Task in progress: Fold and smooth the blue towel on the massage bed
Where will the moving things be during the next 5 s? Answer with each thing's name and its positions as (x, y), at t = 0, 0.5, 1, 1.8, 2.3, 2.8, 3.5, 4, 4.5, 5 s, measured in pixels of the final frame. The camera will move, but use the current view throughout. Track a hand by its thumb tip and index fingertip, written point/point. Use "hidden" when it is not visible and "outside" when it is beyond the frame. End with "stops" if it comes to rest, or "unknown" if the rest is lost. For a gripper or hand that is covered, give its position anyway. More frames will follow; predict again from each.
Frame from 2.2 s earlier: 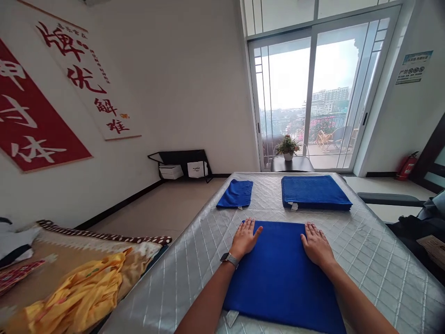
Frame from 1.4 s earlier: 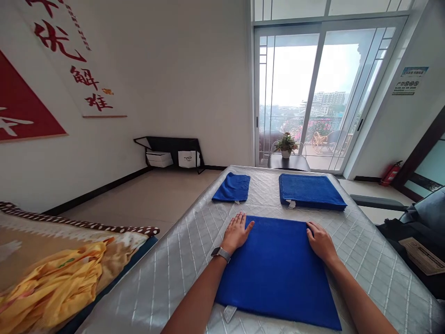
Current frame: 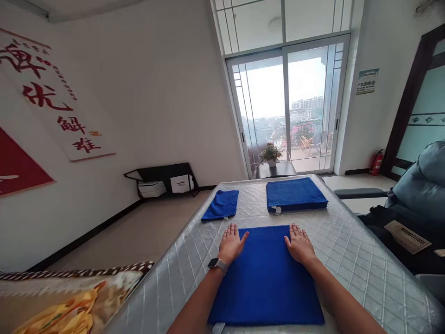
left hand: (250, 234)/(240, 226) (298, 235)/(295, 225) (260, 237)/(256, 227) (239, 236)/(234, 228) (240, 236)/(233, 228) (240, 236)/(234, 228) (291, 250)/(286, 234) (249, 240)/(243, 230) (237, 238)/(232, 230) (237, 238)/(232, 229)

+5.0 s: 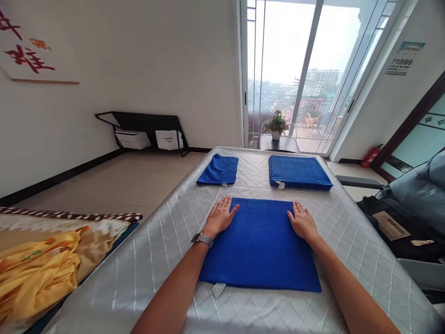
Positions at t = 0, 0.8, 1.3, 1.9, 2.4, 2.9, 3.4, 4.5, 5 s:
left hand: (238, 208)/(232, 197) (240, 206)/(232, 198) (298, 214)/(297, 205) (269, 210)/(264, 200) (238, 206)/(234, 198) (226, 201)/(229, 200) (228, 202)/(231, 200) (229, 197)/(228, 198) (231, 195)/(231, 194)

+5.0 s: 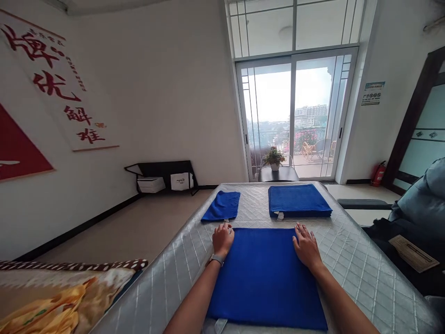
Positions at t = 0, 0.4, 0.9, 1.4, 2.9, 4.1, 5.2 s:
left hand: (231, 231)/(232, 229) (244, 238)/(241, 229) (292, 243)/(291, 232) (272, 240)/(267, 230) (246, 239)/(238, 231) (293, 260)/(289, 243) (247, 250)/(240, 238)
right hand: (295, 239)/(295, 227) (290, 242)/(295, 231) (293, 244)/(294, 232) (292, 242)/(295, 232) (289, 249)/(295, 237) (293, 257)/(296, 242) (291, 254)/(297, 242)

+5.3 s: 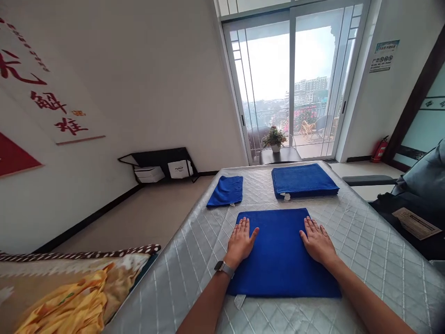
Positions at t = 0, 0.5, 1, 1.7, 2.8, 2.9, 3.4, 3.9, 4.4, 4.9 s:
left hand: (257, 231)/(248, 220) (255, 231)/(247, 220) (255, 231)/(246, 220) (278, 237)/(272, 222) (252, 243)/(244, 229) stops
right hand: (302, 232)/(306, 220) (303, 233)/(306, 220) (306, 241)/(308, 227) stops

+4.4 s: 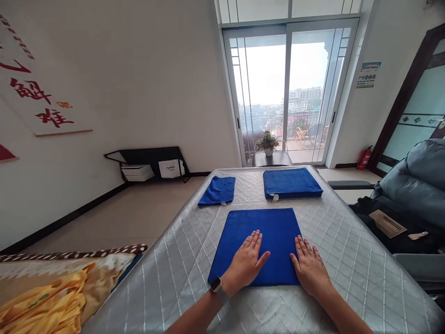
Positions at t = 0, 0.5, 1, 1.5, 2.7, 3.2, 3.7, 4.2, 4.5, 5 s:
left hand: (268, 255)/(263, 236) (283, 263)/(278, 240) (234, 259)/(228, 241) (234, 260)/(228, 240) (250, 276)/(245, 252) (224, 276)/(218, 258) (212, 275)/(216, 264) (207, 277)/(215, 265) (222, 277)/(225, 265) (291, 246)/(288, 228)
right hand: (293, 256)/(295, 240) (294, 258)/(295, 241) (294, 257)/(295, 241) (296, 272)/(297, 253) (297, 275)/(297, 256) (297, 275)/(298, 255) (303, 272)/(299, 256) (287, 232)/(289, 220) stops

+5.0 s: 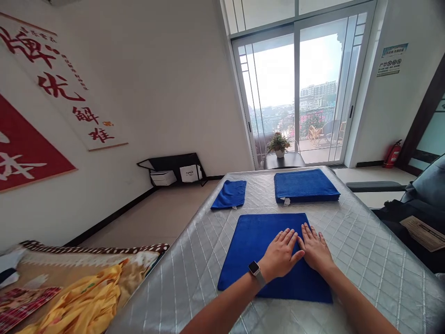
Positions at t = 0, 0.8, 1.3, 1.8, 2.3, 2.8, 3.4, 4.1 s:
left hand: (303, 256)/(299, 236) (249, 234)/(242, 224) (245, 232)/(239, 223) (245, 232)/(239, 223) (245, 232)/(240, 223) (309, 250)/(308, 232) (283, 225)/(277, 216) (250, 223)/(244, 215)
right hand: (301, 241)/(301, 229) (300, 240)/(303, 227) (300, 241)/(303, 227) (298, 226)/(302, 216) stops

